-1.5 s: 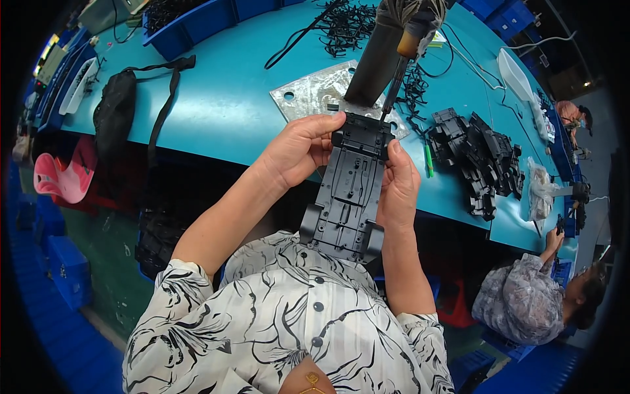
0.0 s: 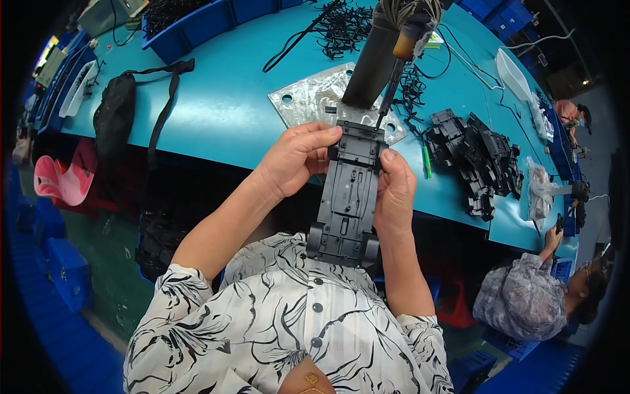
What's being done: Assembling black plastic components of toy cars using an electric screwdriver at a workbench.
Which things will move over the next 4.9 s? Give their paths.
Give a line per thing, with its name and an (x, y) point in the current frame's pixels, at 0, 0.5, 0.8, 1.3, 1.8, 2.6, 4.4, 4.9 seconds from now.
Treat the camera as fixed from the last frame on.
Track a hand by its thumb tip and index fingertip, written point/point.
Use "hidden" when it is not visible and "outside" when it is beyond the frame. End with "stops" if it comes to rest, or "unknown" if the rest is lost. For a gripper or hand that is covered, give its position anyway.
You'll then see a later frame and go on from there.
black plastic toy car chassis: (350, 194) (332, 203) (334, 215) (283, 189) (189, 91) stops
black plastic toy car chassis: hidden hidden hidden hidden (483, 154) (484, 147) (349, 198) (349, 197)
small thin black plastic clip: hidden hidden hidden hidden hidden hidden (413, 138) (403, 165)
left hand: (338, 127)/(342, 133) (332, 154)/(333, 155) (335, 174)/(332, 175) (281, 139)/(281, 136) (186, 57)/(187, 65) (178, 95)/(177, 85) (331, 214)/(336, 208) (333, 212)/(339, 208)
right hand: (389, 153)/(372, 149) (365, 176)/(363, 164) (365, 184)/(363, 185) (348, 184)/(346, 172) (469, 162)/(486, 154) (506, 178)/(510, 165) (431, 130)/(424, 131) (417, 167)/(423, 162)

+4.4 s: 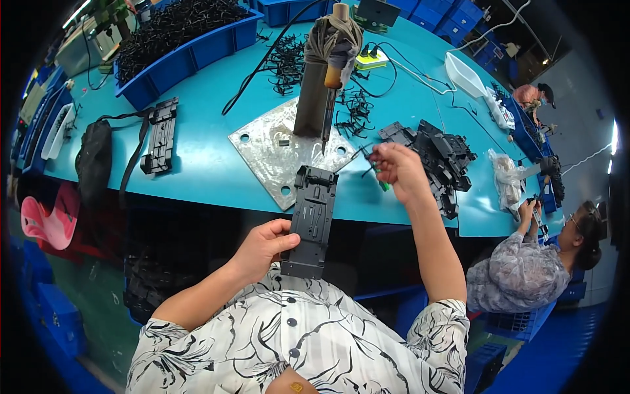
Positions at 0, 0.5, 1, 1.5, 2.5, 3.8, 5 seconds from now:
black plastic toy car chassis: (312, 222) (311, 221) (315, 219) (318, 217) (311, 223) (272, 202) (368, 231)
small thin black plastic clip: (365, 158) (359, 184) (363, 184) (320, 244) (307, 251) hidden hidden
left hand: (297, 238)/(301, 233) (299, 236)/(304, 231) (300, 240)/(303, 234) (304, 239)/(308, 233) (301, 242)/(301, 239) (260, 243)/(253, 233) (343, 255)/(348, 238)
right hand: (381, 147)/(375, 149) (372, 183)/(378, 177) (367, 194)/(370, 182) (331, 253)/(327, 245) (320, 259)/(316, 252) (281, 244)/(285, 237) (356, 230)/(346, 225)

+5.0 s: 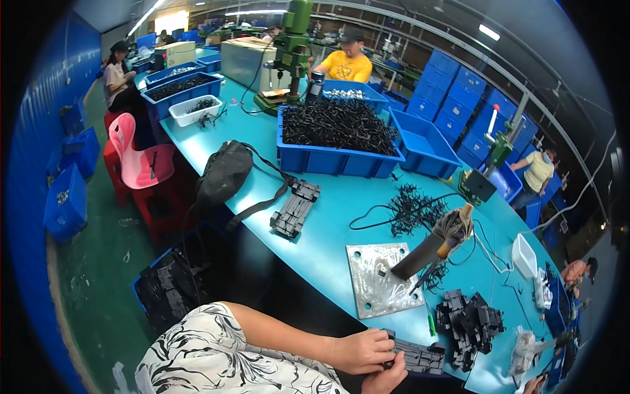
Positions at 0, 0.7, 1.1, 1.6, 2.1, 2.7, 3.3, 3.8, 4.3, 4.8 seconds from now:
black plastic toy car chassis: (406, 356) (402, 351) (398, 334) (402, 323) (411, 311) (413, 307) stops
left hand: (382, 364)/(394, 354) (382, 332)/(378, 338) (371, 312)/(371, 318) (378, 299)/(377, 307) (390, 286)/(389, 297) (394, 281)/(391, 293) stops
right hand: (395, 353)/(388, 347) (404, 351)/(397, 344) (400, 334)/(393, 327) (414, 323)/(394, 314) (423, 313)/(404, 305) (427, 307)/(408, 300) (430, 306)/(409, 298) (433, 304)/(410, 298) (433, 304)/(409, 298) (431, 311)/(411, 301)

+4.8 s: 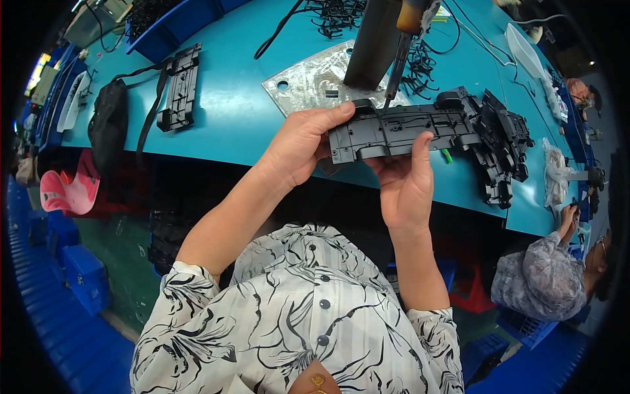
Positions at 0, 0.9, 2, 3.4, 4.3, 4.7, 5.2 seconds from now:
black plastic toy car chassis: (403, 129) (394, 117) (392, 114) (393, 113) (392, 105) stops
left hand: (348, 102)/(358, 115) (342, 93)/(351, 110) (339, 96)/(349, 111) (338, 97)/(351, 112) (336, 95)/(350, 104) stops
right hand: (433, 134)/(396, 123) (427, 123)/(388, 118) (423, 120)/(385, 121) (421, 117)/(382, 122) (399, 128)/(384, 127) (397, 122)/(383, 124) (396, 122)/(381, 123)

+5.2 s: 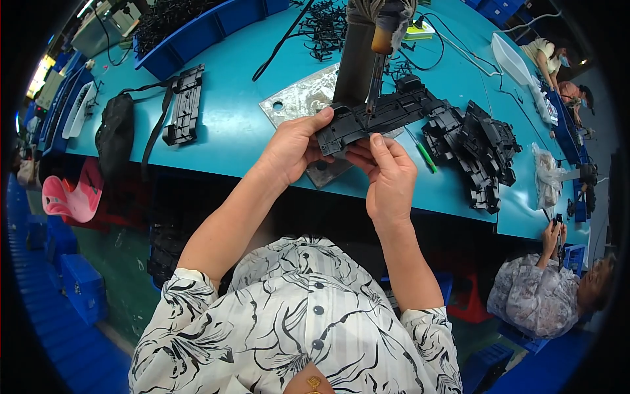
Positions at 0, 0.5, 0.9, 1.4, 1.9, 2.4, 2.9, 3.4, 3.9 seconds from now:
black plastic toy car chassis: (377, 119) (376, 120) (376, 120) (376, 121) (376, 122) (379, 129) (425, 173) (348, 224) (340, 233)
left hand: (326, 109)/(338, 122) (325, 109)/(339, 121) (326, 109)/(340, 121) (328, 109)/(338, 123) (329, 109)/(340, 121) (333, 113)/(341, 128) (353, 163)/(353, 156) (344, 162)/(360, 161) (344, 215)/(348, 197)

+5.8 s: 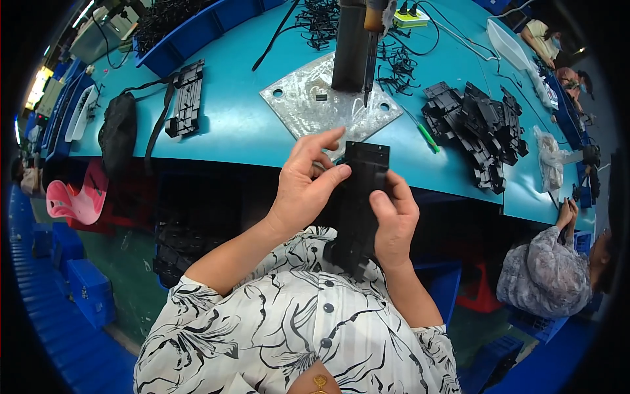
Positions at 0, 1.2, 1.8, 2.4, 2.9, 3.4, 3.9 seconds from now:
black plastic toy car chassis: (358, 207) (362, 188) (364, 174) (362, 175) (362, 176) (363, 177) (352, 177)
left hand: (342, 164)/(346, 141) (349, 124)/(357, 134) (354, 105)/(362, 114) (351, 102)/(362, 113) (350, 101)/(362, 115) (353, 99)/(362, 113) (340, 106)/(342, 119)
right hand: (372, 195)/(374, 170) (399, 147)/(388, 148) (405, 131)/(393, 133) (405, 128)/(390, 128) (406, 128)/(390, 132) (406, 130)/(387, 131) (398, 130)/(379, 131)

